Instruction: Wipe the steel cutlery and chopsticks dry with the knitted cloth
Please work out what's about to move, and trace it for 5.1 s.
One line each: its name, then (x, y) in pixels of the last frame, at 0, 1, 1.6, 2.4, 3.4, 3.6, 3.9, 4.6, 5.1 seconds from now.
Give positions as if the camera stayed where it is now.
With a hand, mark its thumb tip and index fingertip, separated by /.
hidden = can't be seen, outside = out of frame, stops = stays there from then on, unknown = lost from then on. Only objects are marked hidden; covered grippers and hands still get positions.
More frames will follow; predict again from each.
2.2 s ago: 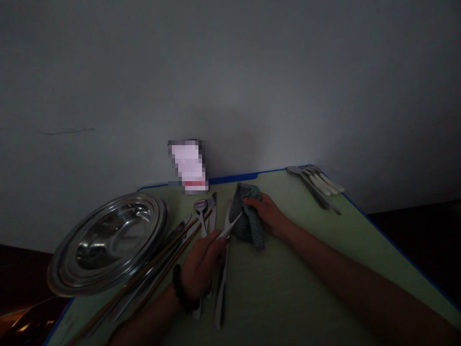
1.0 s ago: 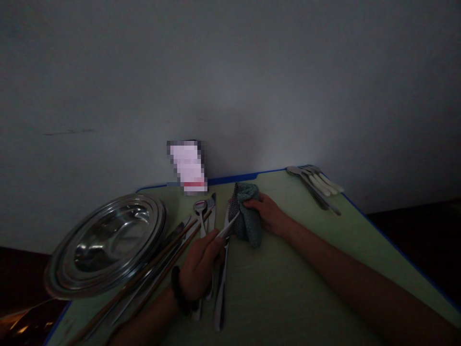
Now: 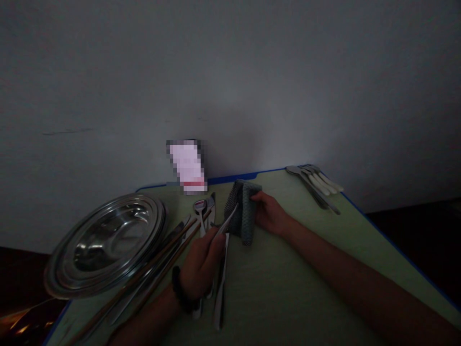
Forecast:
right hand: (251, 199)/(246, 196) (246, 203)/(243, 199) (244, 202)/(241, 199) (242, 199)/(239, 197) (240, 205)/(238, 200) (240, 204)/(238, 200) (240, 204)/(237, 201) (240, 204)/(237, 199) (242, 193)/(239, 196)

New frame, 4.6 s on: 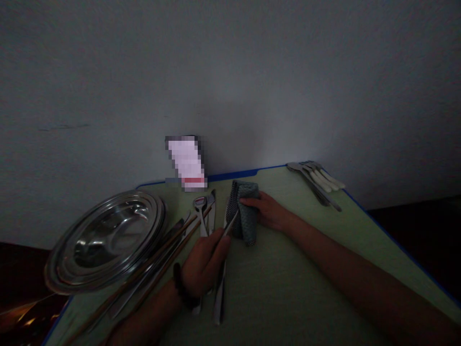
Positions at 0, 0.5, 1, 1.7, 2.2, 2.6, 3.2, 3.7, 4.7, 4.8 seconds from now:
grey-green knitted cloth: (245, 212) (243, 209) (242, 209) (245, 207) (251, 210) (253, 235) (262, 238) (272, 228) (277, 229) (277, 229)
square-bowled steel spoon: (229, 224) (228, 223) (226, 218) (235, 226) (244, 202) (238, 216) (229, 236) (241, 229) (245, 231) (244, 231)
left hand: (230, 237)/(228, 255) (226, 234)/(227, 252) (224, 230)/(226, 242) (234, 242)/(229, 254) (232, 239)/(227, 258) (224, 232)/(222, 242) (234, 248)/(231, 226) (228, 239)/(224, 220) (234, 246)/(231, 226) (236, 247)/(232, 226)
right hand: (240, 201)/(237, 196) (242, 189)/(239, 193) (242, 190)/(239, 193) (244, 192)/(240, 195) (243, 194)/(242, 199) (242, 244)/(241, 244) (251, 246)/(250, 248) (263, 233)/(263, 238) (261, 234)/(258, 238) (262, 235)/(258, 238)

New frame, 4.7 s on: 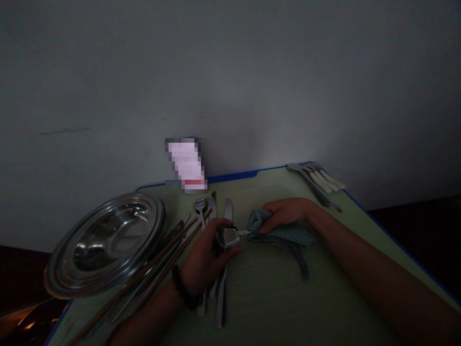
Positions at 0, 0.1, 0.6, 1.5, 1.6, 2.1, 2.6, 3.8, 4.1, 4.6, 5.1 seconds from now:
square-bowled steel spoon: (245, 233) (245, 233) (245, 240) (245, 244) (245, 244) (245, 243) (245, 242) (244, 241) (244, 240) (240, 228) (236, 229)
left hand: (234, 248)/(231, 228) (236, 249)/(232, 228) (239, 254)/(234, 236) (238, 259)/(239, 247) (239, 259)/(239, 247) (238, 258)/(239, 246) (239, 255)/(239, 253) (238, 253)/(232, 249) (237, 254)/(233, 243) (228, 237)/(223, 223) (230, 234)/(230, 230)
right hand: (261, 236)/(259, 240) (262, 236)/(258, 240) (262, 241)/(257, 242) (261, 245)/(258, 245) (261, 245)/(258, 245) (260, 244)/(260, 245) (259, 244)/(259, 243) (259, 243)/(259, 243) (259, 242)/(259, 243) (256, 226)/(254, 231) (258, 228)/(255, 231)

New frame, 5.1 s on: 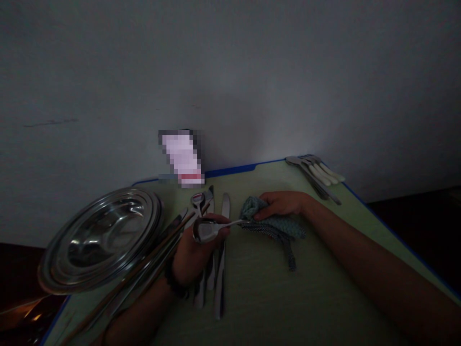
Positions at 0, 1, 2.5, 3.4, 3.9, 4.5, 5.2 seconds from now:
grey-green knitted cloth: (270, 220) (269, 219) (257, 204) (242, 219) (243, 209) (248, 205) (251, 206)
square-bowled steel spoon: (233, 223) (226, 223) (233, 232) (230, 262) (227, 239) (229, 226) (231, 226)
left hand: (227, 229)/(227, 224) (221, 226)/(217, 225) (233, 235)/(233, 252) (234, 237)/(229, 252) (229, 254)/(238, 237) (229, 234)/(236, 237) (230, 236)/(238, 235)
right hand: (255, 222)/(253, 225) (254, 220)/(251, 223) (257, 176)/(239, 188) (237, 217)/(230, 211) (238, 203)/(236, 198) (241, 208)/(235, 186) (241, 190)/(246, 202)

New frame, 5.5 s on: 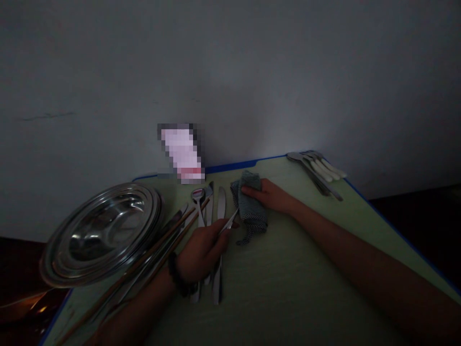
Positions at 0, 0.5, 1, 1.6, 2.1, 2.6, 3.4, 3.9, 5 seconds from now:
grey-green knitted cloth: (250, 202) (252, 207) (252, 206) (252, 202) (251, 205) (250, 202) (249, 197) (241, 207) (231, 210)
square-bowled steel spoon: (230, 222) (232, 223) (231, 223) (232, 220) (231, 220) (228, 221) (225, 216) (207, 206) (302, 187)
left hand: (230, 231)/(237, 229) (231, 234)/(237, 235) (231, 232)/(239, 232) (231, 230)/(238, 229) (231, 231)/(238, 229) (227, 227)/(234, 229) (225, 223)/(231, 229) (214, 221)/(221, 227) (233, 239)/(231, 250)
right hand: (241, 190)/(244, 199) (245, 214)/(237, 198) (242, 200)/(238, 196) (242, 193)/(238, 194) (242, 197)/(235, 191) (245, 189)/(238, 192) (251, 172)/(241, 184) (235, 193)/(230, 181) (287, 179)/(288, 176)

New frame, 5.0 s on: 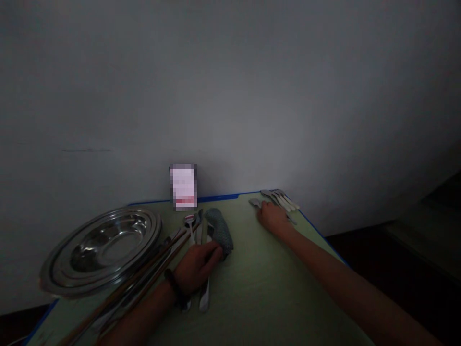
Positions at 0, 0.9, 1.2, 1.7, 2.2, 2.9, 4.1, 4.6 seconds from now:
grey-green knitted cloth: (220, 230) (220, 230) (220, 230) (224, 229) (243, 215) (245, 211) (241, 204) (242, 202)
square-bowled steel spoon: (270, 210) (265, 201) stops
square-bowled steel spoon: (192, 236) (192, 236) (192, 236) (193, 235) (205, 227) (214, 227) stops
steel table knife: (205, 285) (205, 285) (205, 285) (205, 285) (205, 285) (207, 223) stops
left hand: (223, 249)/(220, 263) (224, 249)/(220, 262) (224, 250)/(224, 260) (199, 239)/(190, 245) (207, 234)/(204, 247) (217, 233)/(216, 249) (215, 231)/(216, 244) (214, 233)/(214, 243)
right hand: (263, 209)/(264, 207) (260, 209)/(257, 208) (261, 212)/(259, 211) (230, 236)/(226, 215) (249, 211)/(239, 206) (253, 208)/(239, 212) (246, 208)/(240, 207) (248, 207)/(246, 203)

